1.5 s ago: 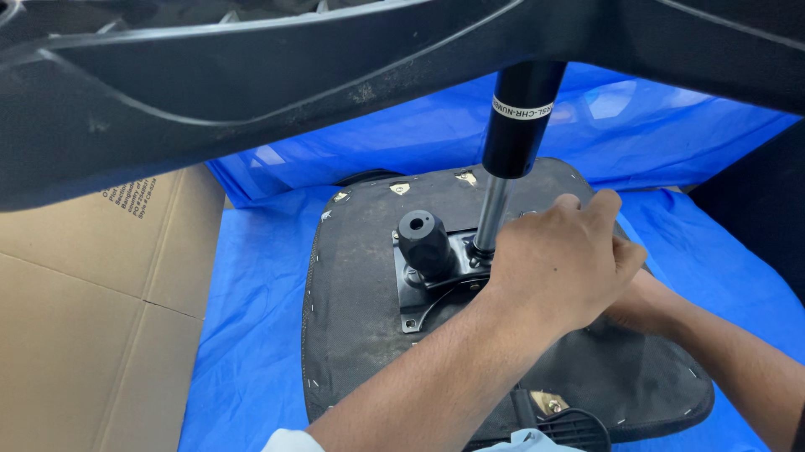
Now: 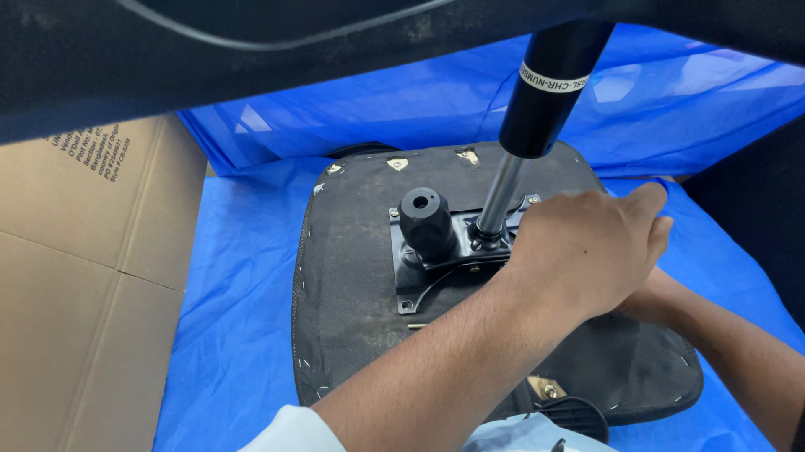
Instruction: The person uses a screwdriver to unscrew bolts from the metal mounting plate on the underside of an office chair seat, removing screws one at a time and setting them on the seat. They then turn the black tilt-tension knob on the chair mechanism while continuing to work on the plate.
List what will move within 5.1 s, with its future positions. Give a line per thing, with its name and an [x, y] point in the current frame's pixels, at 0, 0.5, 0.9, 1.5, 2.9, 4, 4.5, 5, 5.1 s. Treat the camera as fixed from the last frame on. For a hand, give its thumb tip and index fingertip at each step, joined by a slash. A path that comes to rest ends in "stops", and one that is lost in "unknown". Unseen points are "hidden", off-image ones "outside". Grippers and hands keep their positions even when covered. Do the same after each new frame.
clear-handled screwdriver: hidden hidden hidden [520, 214] [476, 286] stops
left hand: [666, 229]/[633, 222] [673, 221]/[632, 216] [671, 220]/[625, 220] [520, 232]/[510, 202] [436, 325]/[437, 289] stops
right hand: [572, 292]/[568, 277] [572, 295]/[567, 277] [562, 288]/[567, 277] [564, 284]/[583, 289] [568, 287]/[570, 283] [557, 284]/[580, 291] [556, 281]/[571, 282] [562, 287]/[564, 288] [559, 294]/[562, 288]

